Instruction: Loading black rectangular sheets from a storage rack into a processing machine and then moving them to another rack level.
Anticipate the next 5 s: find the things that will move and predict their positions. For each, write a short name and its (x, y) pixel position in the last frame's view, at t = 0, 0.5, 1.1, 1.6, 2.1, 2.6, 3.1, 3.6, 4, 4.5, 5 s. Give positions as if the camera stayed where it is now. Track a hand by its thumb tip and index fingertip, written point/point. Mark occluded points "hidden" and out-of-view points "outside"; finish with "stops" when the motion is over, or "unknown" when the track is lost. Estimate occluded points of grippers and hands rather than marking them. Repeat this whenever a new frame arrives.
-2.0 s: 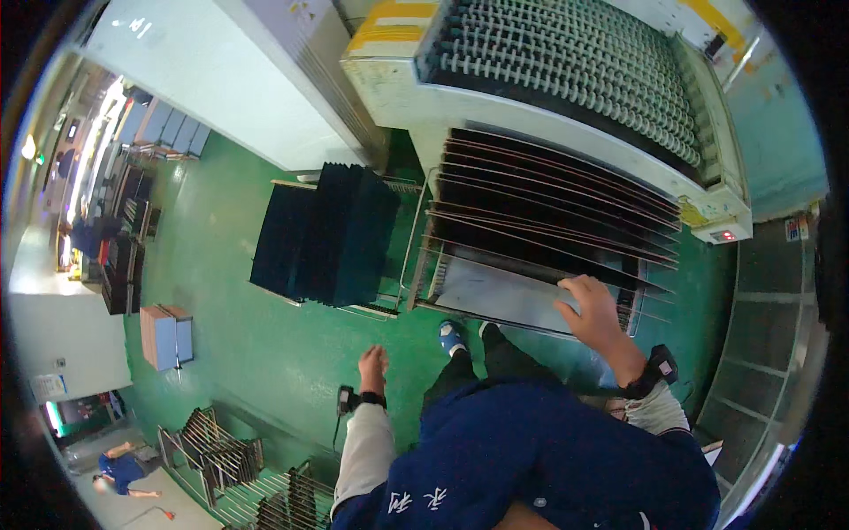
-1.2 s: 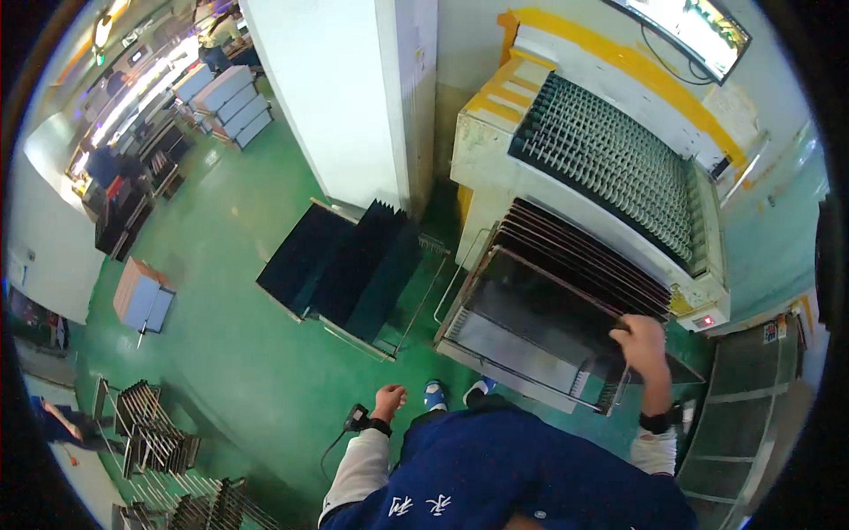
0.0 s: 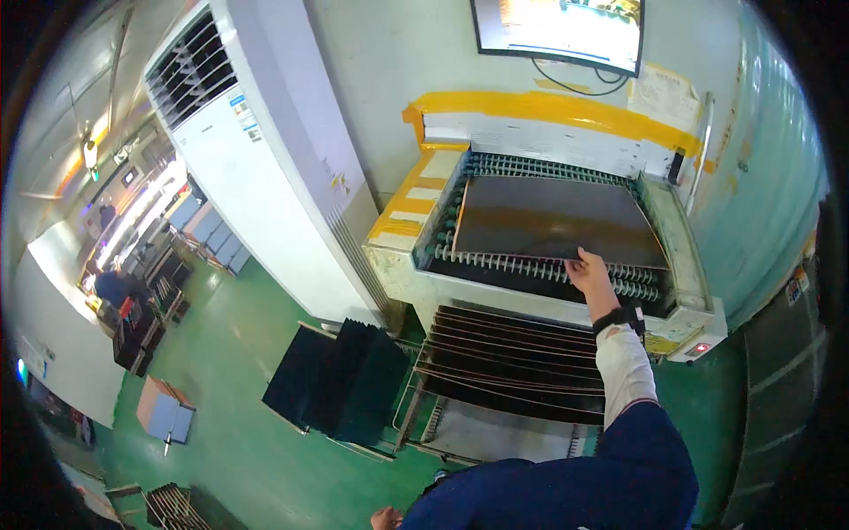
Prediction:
black rectangular sheet: (557, 220) (556, 204) (557, 192) (535, 184) stops
black rectangular sheet: (511, 401) (511, 401) (511, 401) (511, 401) (511, 401) (511, 401) (494, 405) (488, 407) (525, 338) (548, 273) (554, 250)
left hand: (393, 502)/(393, 502) (401, 500)/(400, 500) (406, 505)/(404, 506) (423, 504)/(422, 504) (425, 491)/(426, 494) (411, 510)/(409, 513) (405, 511)/(407, 513) (403, 510)/(405, 513) (416, 501)/(415, 502) stops
right hand: (581, 247)/(579, 249) (552, 247)/(554, 239) (545, 239)/(549, 223) (540, 248)/(544, 238) (517, 388)/(509, 379) (505, 421)/(504, 404) (510, 411)/(515, 403) (518, 416)/(525, 407) (618, 368)/(620, 352) (627, 319)/(625, 303) (595, 290)/(593, 292)

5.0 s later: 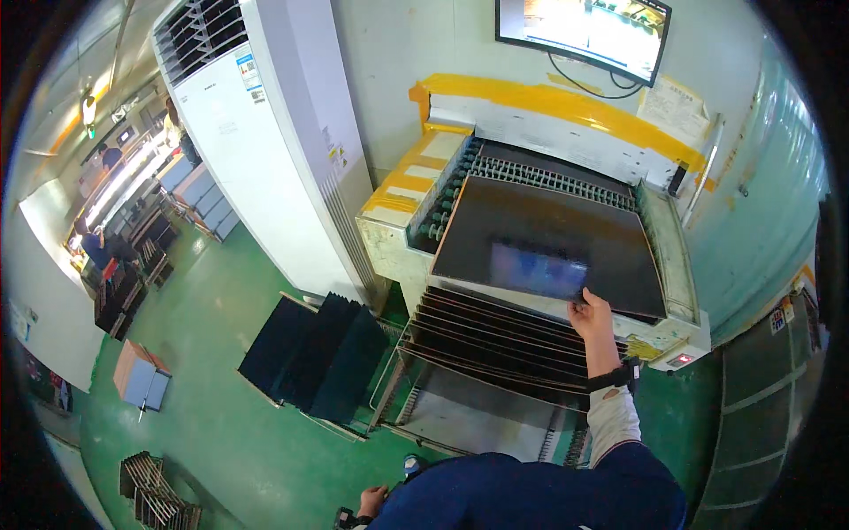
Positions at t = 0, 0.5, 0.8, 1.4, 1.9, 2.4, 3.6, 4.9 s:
black rectangular sheet: (550, 242) (545, 232) (545, 223) (549, 215) (550, 208) (559, 181) stops
black rectangular sheet: (494, 391) (494, 391) (494, 391) (494, 391) (494, 391) (494, 391) (475, 387) (484, 384)
right hand: (587, 288)/(585, 290) (575, 280)/(562, 288) (574, 267)/(562, 274) (555, 261)/(560, 245) (554, 254)/(559, 238) (499, 364)/(497, 354) (505, 394)/(512, 385) (512, 386)/(523, 379)

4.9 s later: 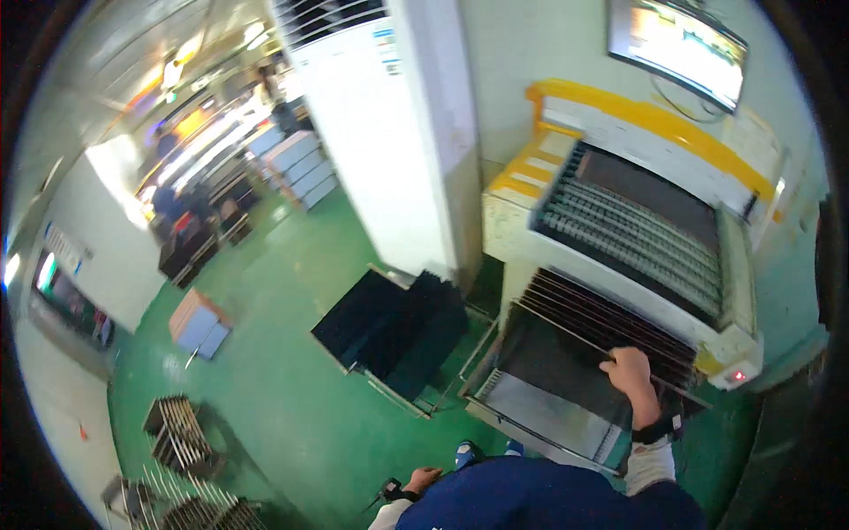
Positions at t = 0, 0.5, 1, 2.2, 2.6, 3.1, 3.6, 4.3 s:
black rectangular sheet: (577, 364) (639, 277) (651, 271) (651, 241) (659, 240) (653, 221) stops
black rectangular sheet: hidden hidden (580, 371) (580, 371) (580, 371) (580, 371) (580, 371) (562, 373)
left hand: (442, 470)/(436, 474) (451, 449)/(446, 452) (455, 445)/(450, 445) (437, 456)/(433, 456) (438, 458)/(436, 458) (442, 458)/(437, 460) (448, 460)/(444, 460) (444, 471)/(440, 474)
right hand: (604, 367)/(613, 362) (705, 336)/(706, 326) (675, 329)/(673, 326) (650, 295)/(636, 302) (652, 294)/(639, 299) (622, 325)/(615, 332) (599, 372)/(602, 366) (594, 381)/(602, 375)

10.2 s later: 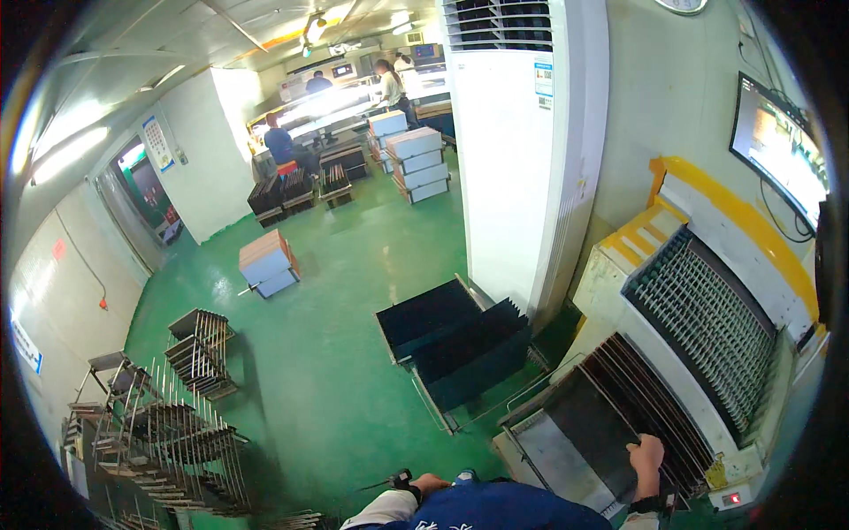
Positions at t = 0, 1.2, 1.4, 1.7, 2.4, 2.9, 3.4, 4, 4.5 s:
black rectangular sheet: (600, 427) (712, 364) (713, 357) (715, 336) (726, 318) (728, 308) (734, 292) stops
left hand: (450, 485)/(443, 488) (443, 474)/(439, 474) (451, 470)/(447, 469) (462, 466)/(457, 465) (459, 468)/(454, 467) (453, 474)/(449, 473) (441, 485)/(438, 483) (435, 486)/(432, 486) (429, 492)/(426, 491)
right hand: (629, 448)/(640, 441) (714, 420)/(714, 413) (710, 403)/(709, 403) (713, 375)/(710, 376) (704, 361)/(707, 357) (701, 348)/(708, 338) (688, 359)/(692, 351) (630, 436)/(635, 427) (618, 442)/(625, 437)

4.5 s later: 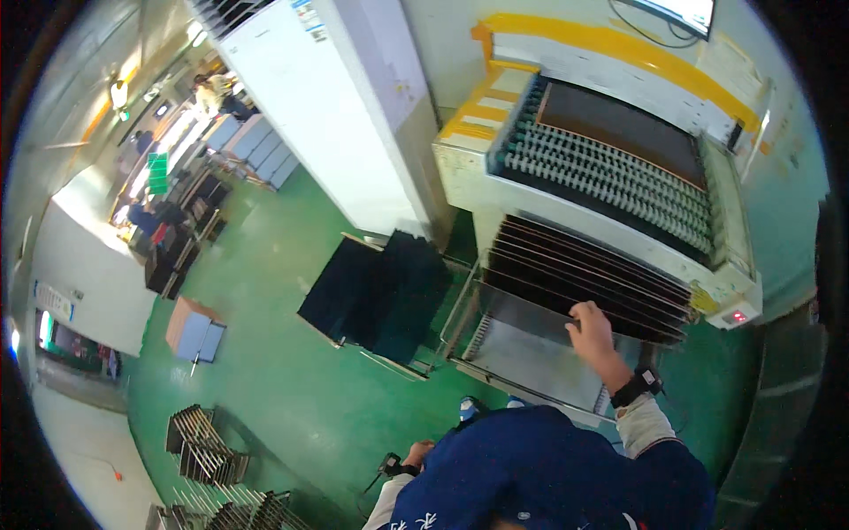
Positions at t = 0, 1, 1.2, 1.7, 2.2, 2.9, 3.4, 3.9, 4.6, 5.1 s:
black rectangular sheet: (550, 321) (544, 317) (551, 308) (611, 216) (625, 194) (625, 180) (627, 171) (626, 155) stops
left hand: (436, 446)/(434, 446) (442, 445)/(439, 445) (445, 437)/(441, 438) (447, 433)/(444, 435) (438, 437)/(434, 437) unknown
right hand: (572, 325)/(577, 317) (576, 321)/(581, 315) (597, 308)/(604, 299) (691, 264)/(691, 253) (678, 261)/(676, 256) (651, 221)/(648, 221) (637, 227)/(624, 229) (633, 227)/(620, 230) (589, 312)/(592, 305) (581, 314)/(587, 308)

